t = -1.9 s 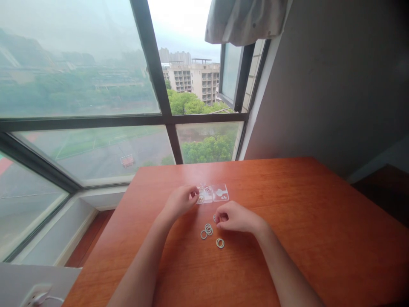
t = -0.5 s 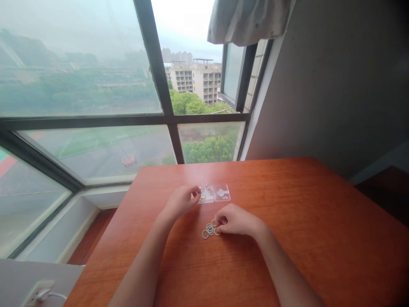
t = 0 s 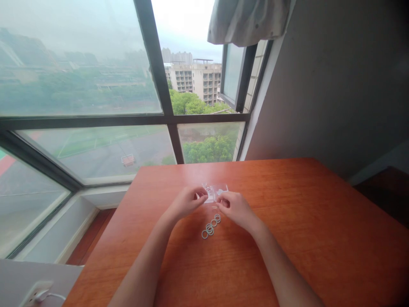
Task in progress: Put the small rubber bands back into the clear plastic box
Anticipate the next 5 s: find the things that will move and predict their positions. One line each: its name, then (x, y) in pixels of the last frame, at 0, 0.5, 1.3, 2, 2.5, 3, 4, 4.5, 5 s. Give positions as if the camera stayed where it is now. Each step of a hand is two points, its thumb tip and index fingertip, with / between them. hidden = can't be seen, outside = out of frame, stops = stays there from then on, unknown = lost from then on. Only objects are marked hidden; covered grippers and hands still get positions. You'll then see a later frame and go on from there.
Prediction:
small pale rubber band: (213, 223) (213, 223) (213, 223) (213, 223) (213, 223) (215, 223) (214, 201) (208, 198) hidden
left hand: (207, 197)/(208, 200) (207, 200)/(209, 202) (209, 201)/(211, 204) (206, 201)/(208, 204) (197, 196)/(199, 197) (198, 196)/(200, 197) (211, 202)/(211, 203) (205, 198)/(206, 201) (198, 195)/(201, 195)
right hand: (219, 205)/(219, 207) (218, 209)/(218, 210) (219, 211)/(220, 213) (218, 202)/(217, 203) (224, 207)/(223, 210) (219, 224)/(217, 221) (216, 202)/(217, 204) (219, 203)/(218, 203) (225, 213)/(224, 215)

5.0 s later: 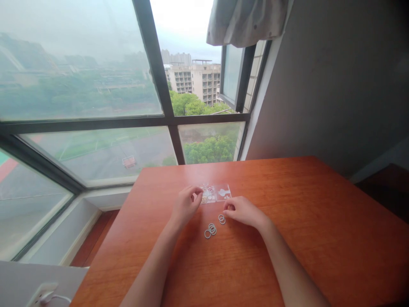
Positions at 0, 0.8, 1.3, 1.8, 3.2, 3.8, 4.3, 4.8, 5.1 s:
small pale rubber band: (221, 217) (222, 218) (220, 203) (207, 198) hidden hidden hidden hidden hidden
small pale rubber band: (222, 220) (222, 220) (222, 220) (222, 220) (222, 223) (219, 202) (209, 199) hidden hidden
left hand: (200, 195)/(203, 195) (199, 195)/(202, 196) (216, 206)/(218, 206) (207, 198)/(209, 198) (199, 195)/(201, 195) (216, 206)/(217, 207) (207, 199)/(208, 201) (201, 196)/(202, 197) (200, 195)/(201, 196)
right hand: (227, 213)/(226, 215) (225, 220)/(226, 220) (221, 204)/(221, 207) (225, 208)/(223, 210) (227, 222)/(227, 224) (223, 202)/(222, 203) (223, 205)/(222, 207) (219, 219)/(218, 221) (217, 228)/(216, 226)

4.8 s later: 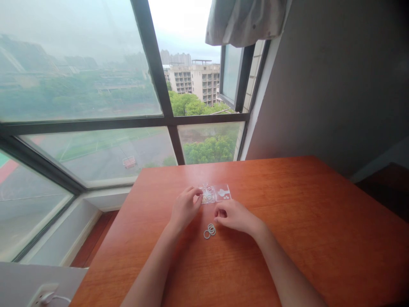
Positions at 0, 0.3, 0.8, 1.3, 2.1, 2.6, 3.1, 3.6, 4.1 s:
small pale blue rubber band: (212, 229) (212, 229) (213, 229) (214, 204) (214, 201) hidden hidden hidden hidden
small pale rubber band: (213, 231) (213, 231) (213, 231) (213, 231) (213, 231) (213, 231) (214, 229) (214, 229) (211, 200)
left hand: (200, 196)/(202, 197) (199, 195)/(201, 196) (200, 196)/(201, 197) (207, 200)/(210, 201) (210, 201)/(212, 203) (203, 196)/(205, 197) (199, 194)/(202, 195) (200, 195)/(202, 196) (207, 199)/(210, 200)
right hand: (219, 219)/(218, 221) (216, 228)/(216, 226) (219, 227)/(219, 230) (217, 207)/(219, 209) (218, 202)/(220, 204) (220, 209)/(219, 211) (219, 229)/(218, 228) (219, 230)/(219, 230) (217, 209)/(218, 212)

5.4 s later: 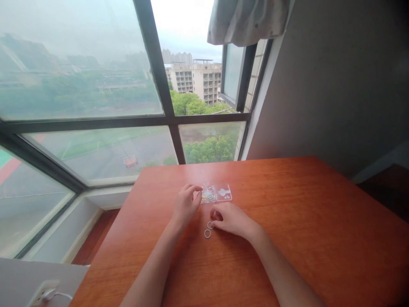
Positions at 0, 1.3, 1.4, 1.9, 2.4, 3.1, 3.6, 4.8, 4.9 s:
small pale rubber band: (210, 225) (215, 228) (214, 225) (216, 200) (210, 197) hidden hidden hidden hidden
small pale rubber band: (208, 233) (208, 233) (208, 233) (208, 233) (208, 233) (207, 233) (209, 234) (212, 196) hidden
left hand: (199, 193)/(202, 192) (202, 196)/(205, 195) (203, 196)/(206, 195) (213, 204)/(214, 207) (206, 199)/(209, 197) (201, 195)/(203, 195) (201, 195)/(203, 196) (208, 198)/(210, 198) (209, 198)/(211, 197)
right hand: (213, 226)/(214, 221) (219, 227)/(217, 229) (218, 223)/(217, 224) (219, 203)/(218, 203) (215, 216)/(216, 217) (210, 236)/(212, 230) (212, 235)/(214, 233) (220, 201)/(219, 199) (222, 201)/(219, 200)

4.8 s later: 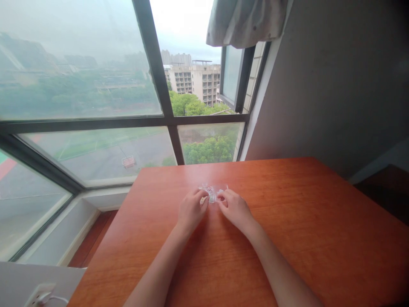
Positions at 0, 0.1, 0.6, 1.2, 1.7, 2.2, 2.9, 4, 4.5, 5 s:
clear plastic box with hinged lid: (213, 194) (213, 194) (213, 194) (208, 195) (209, 196) (213, 201) (213, 201) (252, 186) (253, 188) (254, 190)
left hand: (207, 198)/(209, 199) (208, 199)/(210, 198) (205, 204)/(199, 183) (205, 205)/(201, 184) (208, 207)/(206, 186) (211, 213)/(210, 190) (211, 214)/(210, 192) (209, 203)/(210, 197) (209, 203)/(211, 199) (209, 204)/(214, 201)
right hand: (220, 202)/(218, 200) (221, 201)/(218, 200) (228, 196)/(231, 186) (214, 203)/(218, 185) (214, 206)/(207, 195) (213, 211)/(209, 197) (215, 212)/(208, 199) (248, 188)/(248, 179) (249, 191)/(247, 179) (213, 204)/(211, 208)

